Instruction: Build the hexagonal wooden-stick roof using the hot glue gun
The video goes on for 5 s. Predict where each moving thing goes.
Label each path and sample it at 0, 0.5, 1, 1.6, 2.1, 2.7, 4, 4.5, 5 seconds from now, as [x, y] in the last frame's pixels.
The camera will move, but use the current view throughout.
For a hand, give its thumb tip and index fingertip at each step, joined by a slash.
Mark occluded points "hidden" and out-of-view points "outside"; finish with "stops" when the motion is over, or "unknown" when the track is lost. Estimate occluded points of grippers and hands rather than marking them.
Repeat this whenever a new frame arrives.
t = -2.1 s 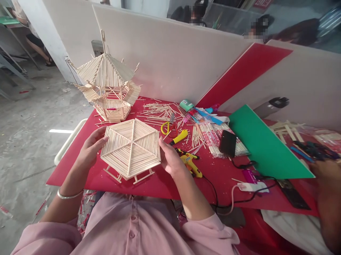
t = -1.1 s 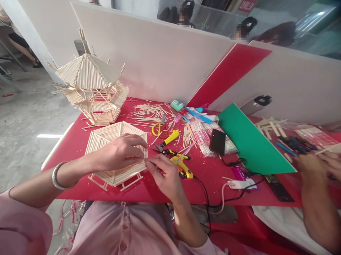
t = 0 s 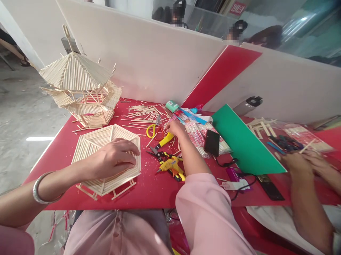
left hand: [134, 161]/[135, 167] [134, 161]/[135, 166] [134, 161]/[135, 166] [132, 162]/[136, 167] [133, 164]/[137, 170] [137, 165]/[139, 169] [136, 163]/[137, 168] [134, 165]/[138, 169] [129, 170]/[135, 171]
right hand: [167, 130]/[166, 129] [165, 131]/[166, 130] [167, 133]/[167, 133] [146, 170]/[143, 169] [142, 171]/[139, 171] [142, 171]/[138, 170] [143, 171]/[138, 170] [144, 172]/[140, 173] [150, 169]/[146, 168]

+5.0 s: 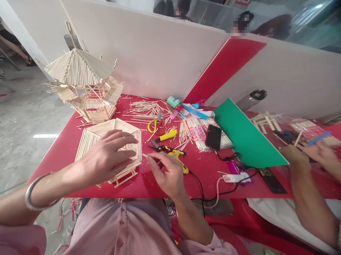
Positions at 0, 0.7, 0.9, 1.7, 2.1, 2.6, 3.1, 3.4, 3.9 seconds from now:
scissors with yellow and red handles: [156, 123] [156, 123] [156, 123] [156, 123] [154, 125] [161, 116] [175, 102] [178, 161] [166, 197]
short wooden stick: [145, 156] [137, 171] hidden hidden hidden hidden hidden hidden [147, 162]
left hand: [130, 159]/[137, 160] [132, 190]/[138, 189] [127, 187]/[134, 180] [129, 174]/[128, 175] [129, 172]/[127, 171] [118, 175]/[121, 174] [123, 175]/[125, 176] [134, 178]/[135, 180] [146, 162]/[144, 161]
right hand: [150, 158]/[147, 158] [141, 172]/[139, 171] [137, 166]/[136, 165] [163, 122]/[163, 123] [152, 128]/[156, 124] unknown

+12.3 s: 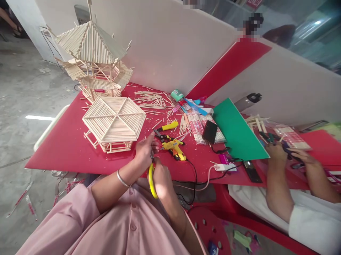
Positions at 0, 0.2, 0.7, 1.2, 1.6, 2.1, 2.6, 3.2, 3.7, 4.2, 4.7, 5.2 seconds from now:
scissors with yellow and red handles: [152, 167] [153, 167] [153, 165] [156, 169] [155, 165] [145, 152] stops
short wooden stick: hidden hidden [144, 149] [138, 154] [134, 159] [127, 165] [142, 144] [138, 134] [138, 136] [137, 137] [142, 136] [162, 151]
left hand: [154, 131]/[152, 140] [152, 128]/[153, 141] [140, 135]/[151, 137] [147, 142]/[147, 141] [129, 162]/[131, 155] [126, 154]/[136, 153] [137, 157]/[135, 169] [136, 129]/[139, 135] [137, 133]/[141, 138] [136, 132]/[141, 138] [140, 134]/[140, 139] [165, 149]/[157, 154]

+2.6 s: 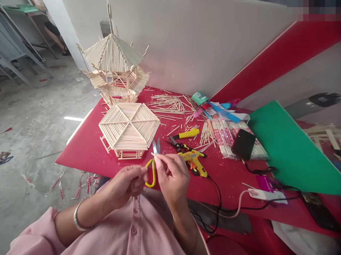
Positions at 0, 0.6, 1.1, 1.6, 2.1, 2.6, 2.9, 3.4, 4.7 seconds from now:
scissors with yellow and red handles: [155, 160] [155, 160] [155, 160] [155, 160] [155, 160] [155, 160] [155, 160] [155, 160] [179, 179]
short wooden stick: [153, 155] [149, 144] [149, 146] [149, 147] [153, 146] [176, 166] [169, 143] [168, 136] [175, 150]
left hand: [147, 168]/[144, 181] [147, 139]/[150, 146] [148, 142]/[153, 148] [148, 141]/[153, 149] [151, 144]/[151, 149] [179, 165]/[169, 168] [172, 144]/[168, 146] [168, 136]/[167, 136] [176, 151]/[169, 149]
right hand: [158, 159]/[155, 156] [153, 147]/[150, 146] [152, 148]/[148, 147] [153, 149]/[150, 147] [156, 149]/[153, 149] [198, 161]/[193, 156] [205, 163]/[201, 159] [197, 144]/[192, 143] [169, 178]/[173, 165]

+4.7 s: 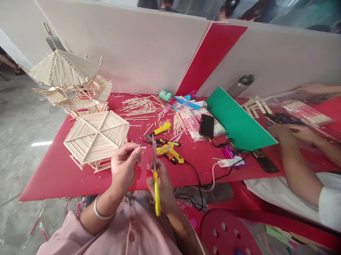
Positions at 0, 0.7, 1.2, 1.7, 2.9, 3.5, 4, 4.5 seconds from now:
scissors with yellow and red handles: [156, 173] [151, 171] [148, 171] [149, 174] [139, 173] stops
short wooden stick: [143, 148] [147, 150] [143, 152] [139, 152] [142, 160] [139, 161] [136, 163] [140, 163]
left hand: [142, 148]/[139, 148] [147, 149]/[144, 152] [144, 151]/[141, 154] [139, 151]/[137, 153] [138, 157]/[141, 160] [133, 165]/[139, 163] [131, 166]/[134, 165] [139, 164]/[140, 167]
right hand: [147, 175]/[150, 162] [144, 170]/[144, 160] [141, 169]/[141, 161] [141, 170]/[142, 171] [151, 152]/[150, 160] [141, 160]/[138, 166] [137, 163]/[136, 168] [144, 163]/[140, 164]

